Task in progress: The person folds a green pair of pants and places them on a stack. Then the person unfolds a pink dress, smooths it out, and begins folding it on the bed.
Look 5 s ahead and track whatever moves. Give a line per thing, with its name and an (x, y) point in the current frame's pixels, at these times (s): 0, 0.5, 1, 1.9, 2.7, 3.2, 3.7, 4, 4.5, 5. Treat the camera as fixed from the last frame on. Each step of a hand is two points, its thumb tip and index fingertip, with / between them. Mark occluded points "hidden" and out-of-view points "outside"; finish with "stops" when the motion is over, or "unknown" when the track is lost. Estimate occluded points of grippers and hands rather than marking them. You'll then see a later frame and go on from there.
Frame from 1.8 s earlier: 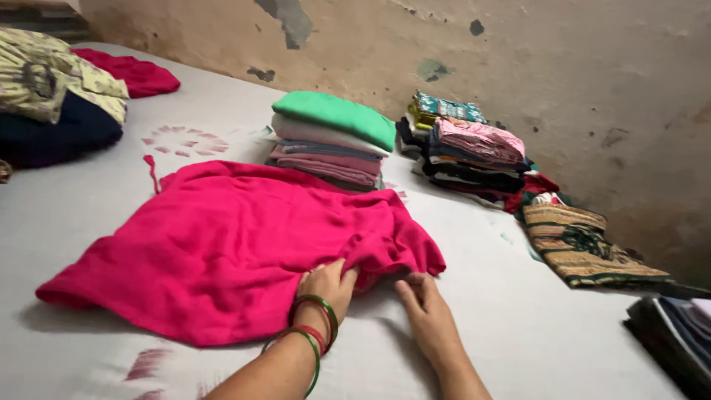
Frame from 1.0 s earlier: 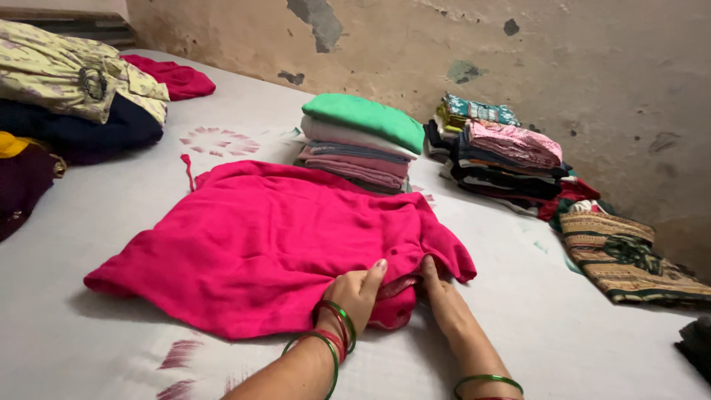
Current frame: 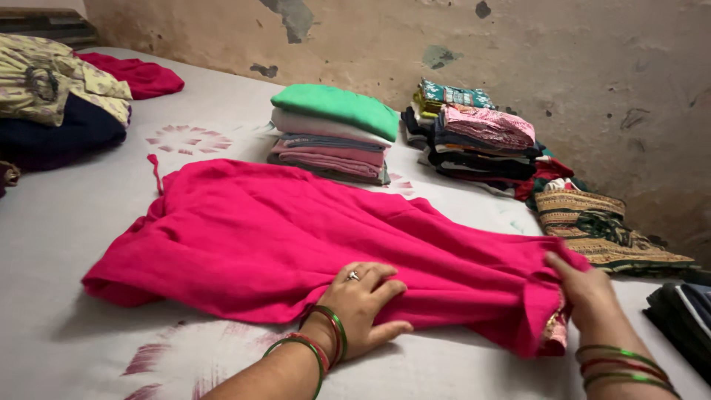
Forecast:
bright pink dress: (306, 244) (297, 245) (331, 246) (346, 240) (400, 294) (409, 310) (378, 275) (392, 262) (385, 265) (339, 249)
left hand: (406, 330)/(399, 288) (392, 326)/(389, 301) (396, 327)/(400, 298) (303, 294)/(314, 284) outside (216, 338)/(236, 311) (109, 295)/(106, 272) (116, 249)/(120, 273) (177, 257)/(166, 239) (147, 256)/(157, 252)
right hand: (545, 255)/(547, 261) (557, 303)/(576, 325) (637, 336)/(629, 325) (573, 331)/(572, 332) (646, 398)/outside (307, 296)/(297, 277) (224, 280)/(231, 272) (293, 246)/(289, 241) (203, 304)/(211, 330) (178, 207)/(182, 213)

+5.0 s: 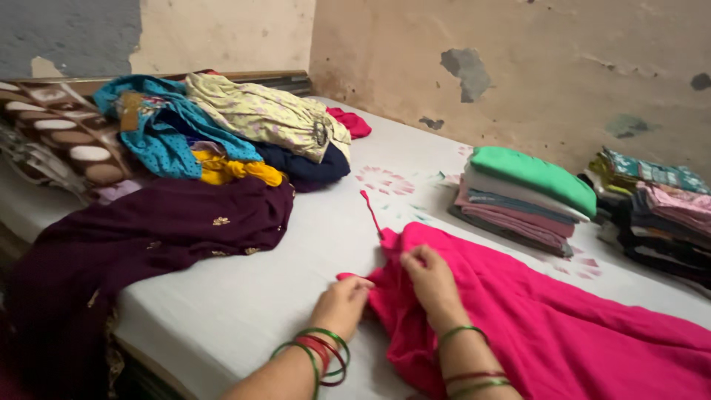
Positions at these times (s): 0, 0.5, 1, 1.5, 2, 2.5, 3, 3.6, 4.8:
bright pink dress: (555, 333) (516, 316) (496, 302) (475, 314) (492, 337) (499, 327) (502, 323) (506, 333) (512, 336)
left hand: (364, 286)/(368, 284) (279, 268)/(282, 256) (306, 225)/(304, 227) (393, 255)/(395, 255) (420, 275)/(413, 253) (384, 248)/(390, 233) (434, 266)/(433, 269) (414, 270)/(411, 262) (441, 254)/(436, 245)
right hand: (399, 253)/(397, 258) (401, 272)/(393, 273) (416, 231)/(415, 230) (423, 253)/(422, 251) (496, 295)/(486, 300) (453, 261)/(449, 258) (460, 261)/(455, 257) (487, 283)/(486, 275) (508, 265)/(484, 275)

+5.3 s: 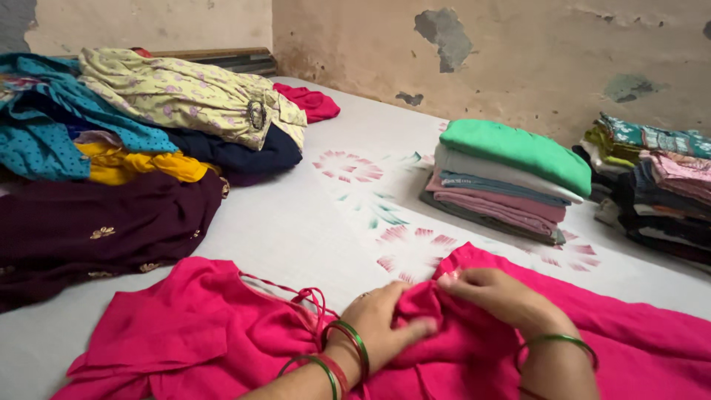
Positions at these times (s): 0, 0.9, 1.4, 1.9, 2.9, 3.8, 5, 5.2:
bright pink dress: (494, 358) (493, 359) (485, 347) (472, 307) (390, 266) (409, 275) (404, 318) (426, 305)
left hand: (422, 323)/(407, 292) (387, 270)/(392, 287) (377, 273)/(375, 269) (287, 187)/(287, 181) (244, 214)/(255, 199) (241, 216)/(246, 205) (199, 267)/(205, 249) (185, 267)/(199, 245)
right hand: (446, 286)/(444, 294) (480, 268)/(484, 255) (460, 272)/(452, 268) (424, 157)/(431, 149) (363, 200)/(374, 189) (259, 249)/(250, 244) (108, 383)/(130, 364) (126, 378)/(150, 345)

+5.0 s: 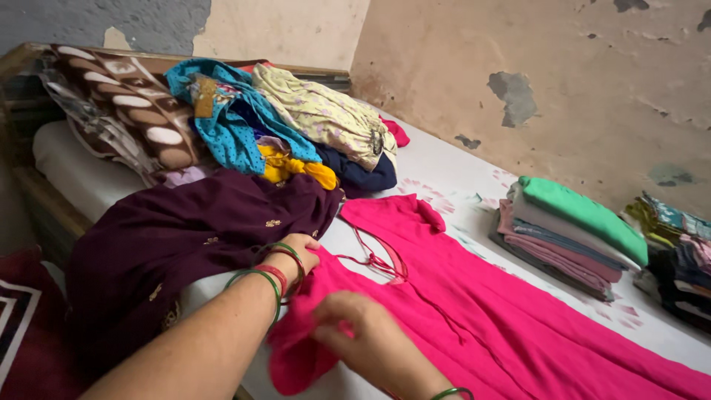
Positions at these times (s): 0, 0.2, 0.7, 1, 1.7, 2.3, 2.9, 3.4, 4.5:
bright pink dress: (522, 339) (517, 333) (528, 335) (535, 355) (570, 388) (554, 376) (544, 353) (535, 345) (491, 345)
left hand: (314, 261)/(317, 247) (306, 259)/(316, 243) (293, 252)/(292, 245) (387, 323)/(381, 307) outside/(432, 387) (371, 327)/(346, 283) (290, 240)/(273, 231) (322, 264)/(327, 248) (384, 243)/(366, 214)
right hand: (314, 340)/(316, 330) (331, 339)/(332, 319) (329, 370)/(325, 339) outside/(411, 370) outside (513, 377)/(508, 374) (465, 318)/(479, 297) (461, 319)/(470, 306) (514, 281)/(524, 276)

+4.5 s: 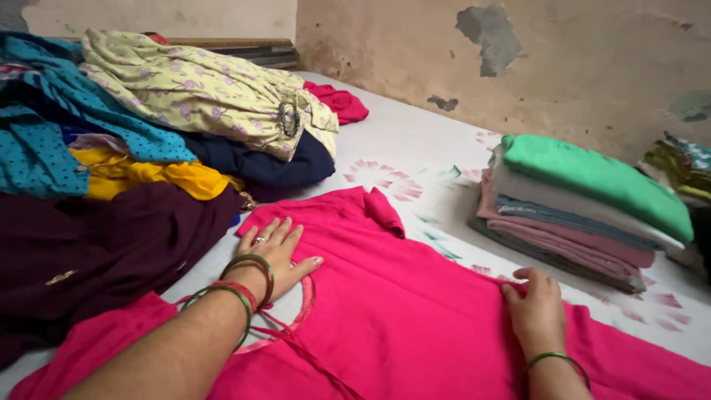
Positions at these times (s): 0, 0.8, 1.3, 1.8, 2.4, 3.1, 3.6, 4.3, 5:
bright pink dress: (489, 361) (480, 375) (485, 380) (463, 385) (463, 385) (463, 385) (457, 398) outside outside
left hand: (320, 262)/(297, 223) (375, 230)/(388, 225) (426, 280)/(411, 246) (394, 305)/(371, 260) (385, 304)/(367, 260) outside outside unknown
right hand: (507, 285)/(519, 276) (435, 291)/(439, 269) (442, 286)/(446, 264) (424, 297)/(445, 264) outside/(627, 381) outside unknown

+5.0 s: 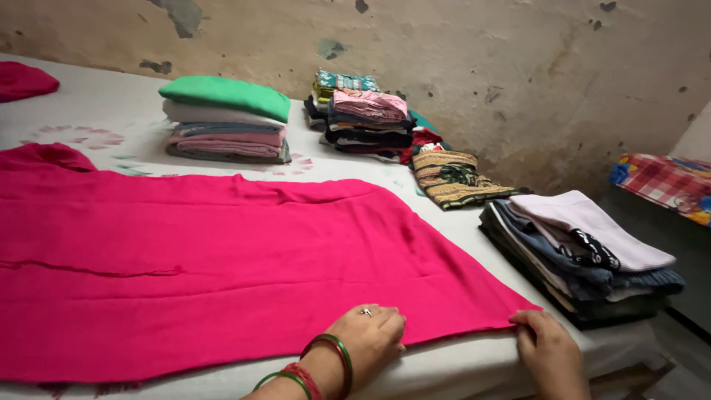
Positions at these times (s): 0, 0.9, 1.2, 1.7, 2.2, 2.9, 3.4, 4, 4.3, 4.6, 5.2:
bright pink dress: (200, 269) (199, 270) (199, 270) (191, 276) (195, 273) (191, 277) (220, 249) (208, 237) (204, 240) (204, 240) (201, 245)
left hand: (401, 349)/(394, 337) (394, 343)/(387, 297) (393, 340)/(389, 296) (296, 371)/(292, 349) (304, 382)/(314, 340) (274, 293)/(265, 250) (319, 223)/(306, 196) (307, 223)/(299, 208) (306, 220)/(300, 205) stops
right hand: (523, 328)/(519, 320) (424, 293)/(436, 267) (443, 289)/(458, 266) (437, 289)/(451, 266) (437, 285)/(452, 262) (445, 267)/(447, 267) (394, 201)/(405, 205) (354, 214)/(346, 222) (364, 192)/(372, 187) (351, 211)/(346, 203) (330, 217)/(325, 207)

